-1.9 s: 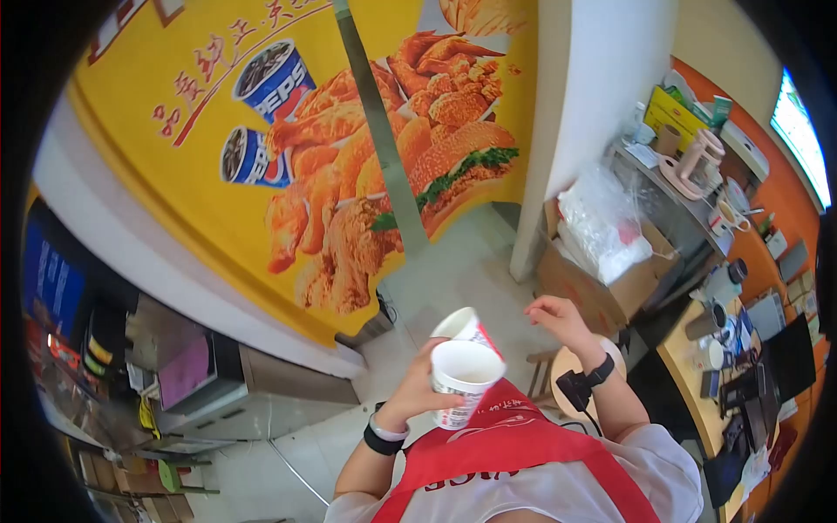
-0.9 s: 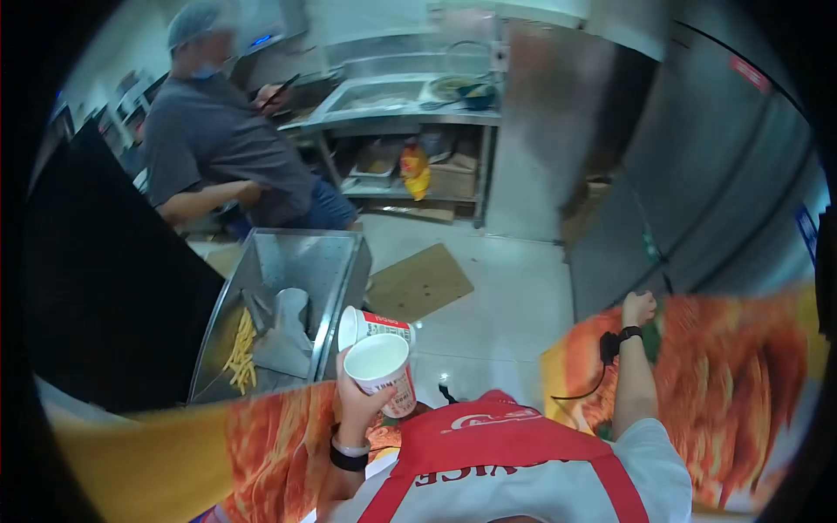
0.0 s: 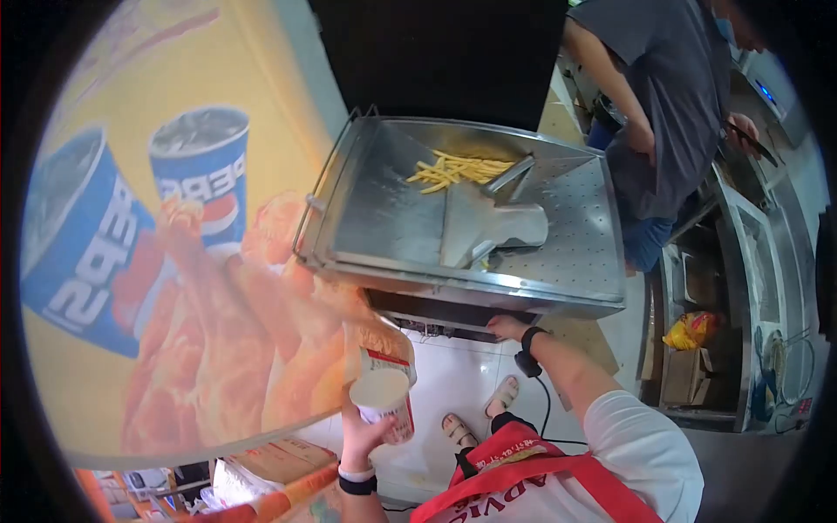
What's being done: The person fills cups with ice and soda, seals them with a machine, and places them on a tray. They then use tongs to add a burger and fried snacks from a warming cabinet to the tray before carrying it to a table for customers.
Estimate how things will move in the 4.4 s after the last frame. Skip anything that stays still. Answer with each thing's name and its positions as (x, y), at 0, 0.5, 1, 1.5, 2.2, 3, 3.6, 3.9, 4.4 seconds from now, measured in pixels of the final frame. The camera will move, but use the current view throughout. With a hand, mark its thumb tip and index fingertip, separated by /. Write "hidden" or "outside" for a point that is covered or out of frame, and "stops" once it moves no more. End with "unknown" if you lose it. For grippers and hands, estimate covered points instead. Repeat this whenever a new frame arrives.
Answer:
white and red paper cup: (383, 401) (406, 400) (420, 397) (393, 376) (360, 355) stops
white and red paper cup: (382, 350) (386, 371) (402, 369) (368, 358) (341, 338) (347, 342) (343, 342) stops
metal ice scoop: hidden hidden hidden hidden hidden hidden hidden (445, 282) (428, 287)
dark ice machine lid: (442, 312) (427, 310) (395, 310) hidden hidden hidden hidden hidden hidden
yellow curtain panel with Pepsi print: (196, 261) (214, 324) stops
left hand: (399, 422)/(370, 383) (413, 408)/(397, 379) (429, 401)/(415, 365) (404, 382)/(379, 365) (371, 362)/(350, 348) stops
right hand: (484, 331)/(485, 331) (467, 318)/(466, 323) (471, 315)/(468, 306) (494, 293)/(494, 291) (439, 262)/(440, 258) (497, 281)/(498, 275) (473, 280)/(474, 275) (455, 288)/(454, 284) (444, 297)/(444, 290)

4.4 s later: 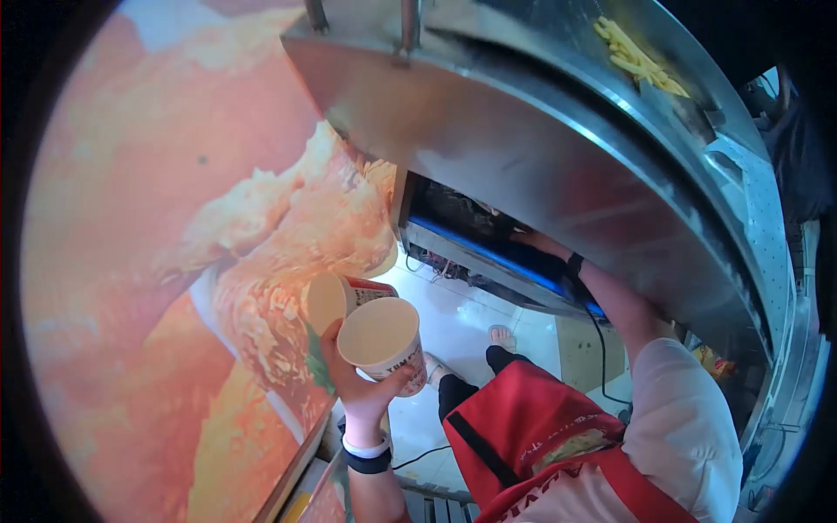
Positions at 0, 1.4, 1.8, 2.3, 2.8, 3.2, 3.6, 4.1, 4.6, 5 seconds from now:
white and red paper cup: (385, 344) outside outside (420, 471) (309, 439) (283, 433) (309, 426) (333, 430) (417, 485) outside
white and red paper cup: (344, 297) (541, 489) (483, 445) (339, 383) (252, 359) (240, 357) (259, 346) (246, 350) (296, 395) (303, 433)
metal ice scoop: (490, 216) (647, 500) outside (586, 415) hidden hidden hidden (521, 273) (599, 512) (616, 480)
left hand: (410, 367)/(358, 324) outside outside/(523, 494) (432, 502)/(389, 436) (339, 475)/(279, 405) (323, 477)/(264, 404) (350, 467)/(281, 390) (382, 462)/(283, 402) (419, 498)/(365, 457) outside/(396, 516)
right hand: (513, 239)/(511, 227) (702, 519)/(706, 504) outside (649, 470)/(651, 446) (513, 222)/(533, 204) (485, 191)/(505, 175) (522, 216)/(532, 197) (576, 341)/(577, 319) (698, 513)/(707, 492) (698, 483)/(696, 464)

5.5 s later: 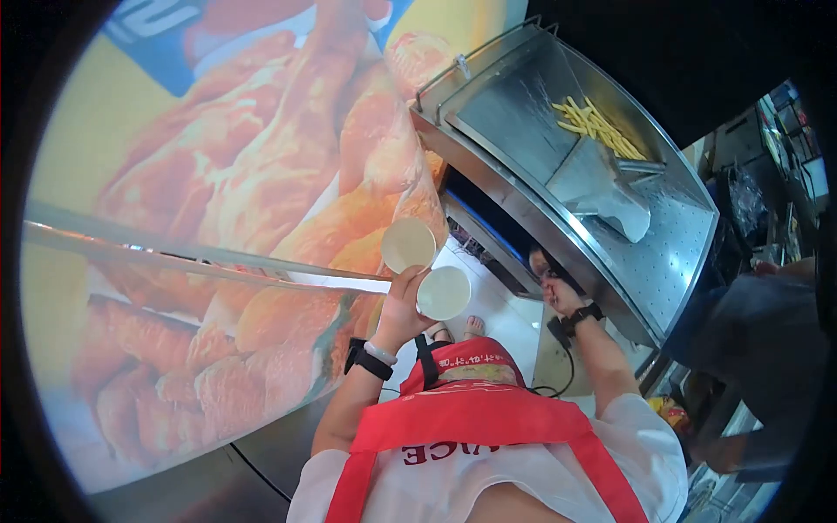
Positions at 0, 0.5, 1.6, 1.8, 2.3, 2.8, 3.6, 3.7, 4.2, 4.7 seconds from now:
white and red paper cup: (443, 294) (443, 300) (495, 276) (519, 269) (522, 253) (510, 273) (533, 298) (534, 300) (538, 311) (532, 274)
white and red paper cup: (409, 246) (411, 251) (430, 257) (413, 280) (454, 354) (461, 331) (466, 271) (471, 267) (504, 241) (459, 266)
left hand: (440, 309)/(430, 271) (447, 321)/(432, 279) (450, 305)/(438, 280) (418, 308)/(409, 300) (431, 385)/(432, 373) (464, 365)/(473, 311) (462, 290)/(461, 253) (465, 285)/(466, 249) (501, 260)/(497, 223) (466, 287)/(453, 254)
right hand: (544, 279)/(546, 282) (548, 264)/(544, 264) (484, 304)/(503, 267) (508, 285)/(526, 265) (513, 272)/(532, 257) (503, 292)/(522, 260) (526, 318)/(546, 289) (527, 321)/(548, 293) (529, 331)/(550, 303) (522, 293)/(543, 275)

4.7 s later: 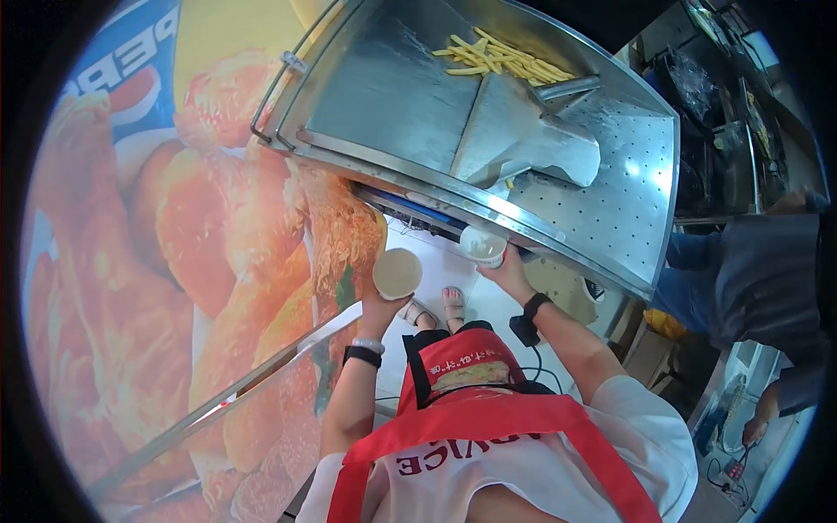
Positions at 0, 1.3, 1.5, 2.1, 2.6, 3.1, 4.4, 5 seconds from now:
white and red paper cup: (483, 246) (434, 286) (420, 301) (280, 401) (128, 394) (67, 306) outside outside
white and red paper cup: (398, 275) (426, 356) (440, 365) (339, 415) (169, 412) (94, 335) outside outside
yellow curtain panel with Pepsi print: (170, 242) (170, 242) (170, 242) (170, 242) outside (263, 115) stops
left hand: (413, 294)/(386, 264) (419, 358)/(405, 325) (427, 374)/(423, 343) (372, 440)/(318, 400) (197, 431)/(153, 395) (103, 361)/(89, 312) (162, 9)/outside outside
right hand: (479, 271)/(495, 242) (429, 308)/(427, 253) (426, 321)/(415, 263) (479, 210)/(467, 202) (321, 310)/(314, 300) (111, 277)/(108, 253) outside outside

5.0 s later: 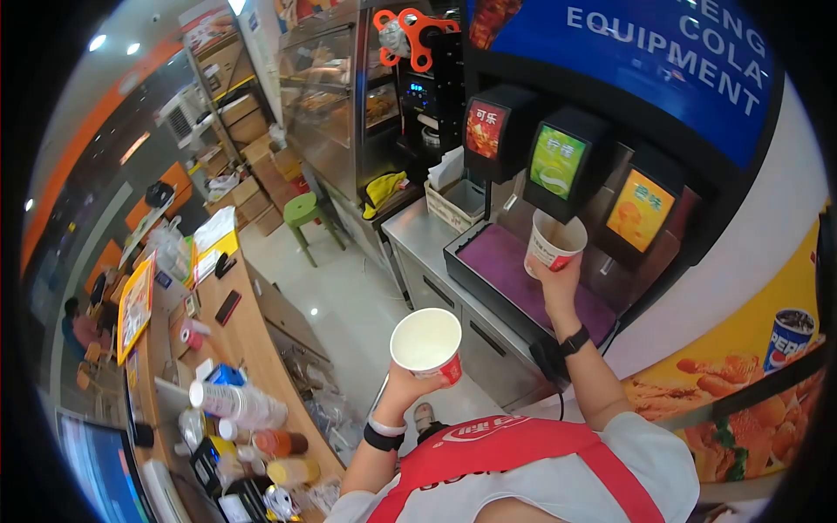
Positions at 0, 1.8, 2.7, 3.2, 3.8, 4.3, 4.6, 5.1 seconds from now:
white and red paper cup: (555, 243) hidden (534, 252) (524, 258) (523, 259) (526, 261) (536, 246) (535, 244)
white and red paper cup: (428, 346) hidden hidden (460, 284) (556, 295) (581, 303) (575, 300) (562, 296)

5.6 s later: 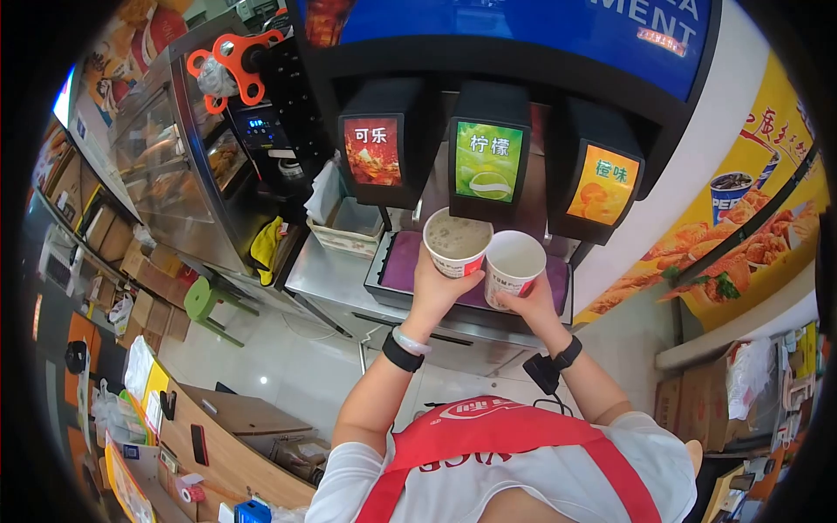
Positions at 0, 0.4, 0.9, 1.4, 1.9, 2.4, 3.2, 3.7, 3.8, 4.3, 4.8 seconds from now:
white and red paper cup: (458, 242) (400, 287) (380, 306) (382, 310) (386, 315) (386, 318) (388, 317) (376, 319) (374, 319) (369, 319) (362, 325)
white and red paper cup: (513, 268) (485, 240) (484, 241) (484, 242) (485, 248) (485, 250) (487, 248) (480, 242) stops
left hand: (479, 273)/(449, 235) (428, 314)/(393, 278) (412, 330)/(379, 300) (413, 331)/(385, 302) (418, 339)/(391, 308) (417, 343)/(393, 313) (418, 342)/(393, 312) (403, 338)/(363, 307) (401, 338)/(361, 307) (397, 337)/(358, 309) (390, 343)/(354, 315)
right hand: (497, 295)/(518, 254) (466, 265)/(493, 224) (464, 262)/(492, 224) (464, 263)/(492, 225) (465, 271)/(494, 235) (464, 276)/(494, 237) (470, 275)/(488, 238) (470, 266)/(491, 230) stops

